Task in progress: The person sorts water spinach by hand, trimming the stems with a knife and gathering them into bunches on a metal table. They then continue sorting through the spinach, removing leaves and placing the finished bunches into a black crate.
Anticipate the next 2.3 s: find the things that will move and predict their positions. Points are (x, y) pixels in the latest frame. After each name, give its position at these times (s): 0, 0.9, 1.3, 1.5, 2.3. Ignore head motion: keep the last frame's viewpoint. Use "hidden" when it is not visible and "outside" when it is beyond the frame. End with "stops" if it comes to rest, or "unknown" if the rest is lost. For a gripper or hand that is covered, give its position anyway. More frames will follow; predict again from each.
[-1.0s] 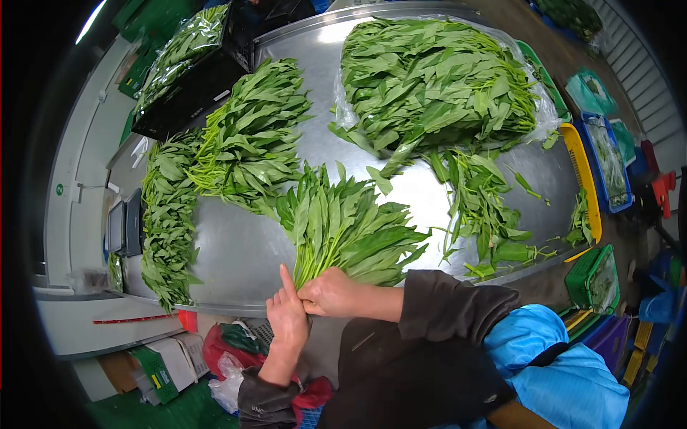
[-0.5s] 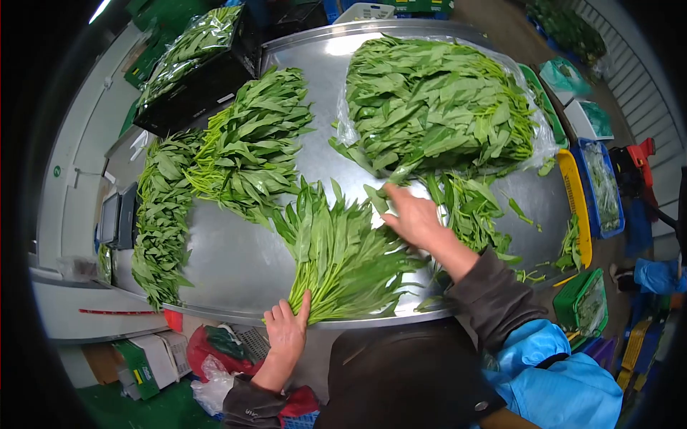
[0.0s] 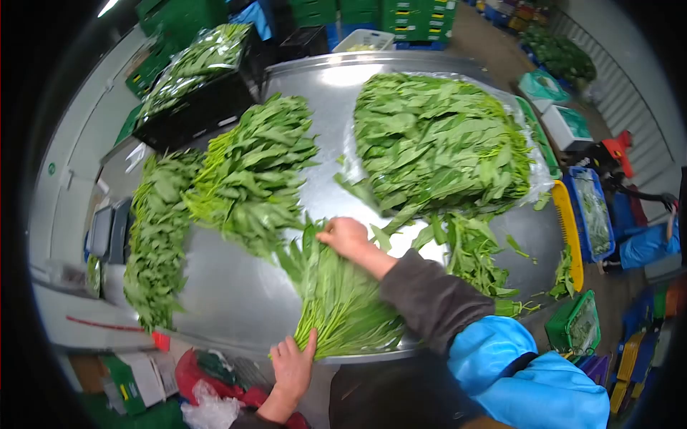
bunch of water spinach: (338, 300) (363, 291) (377, 286) (354, 299) (279, 283)

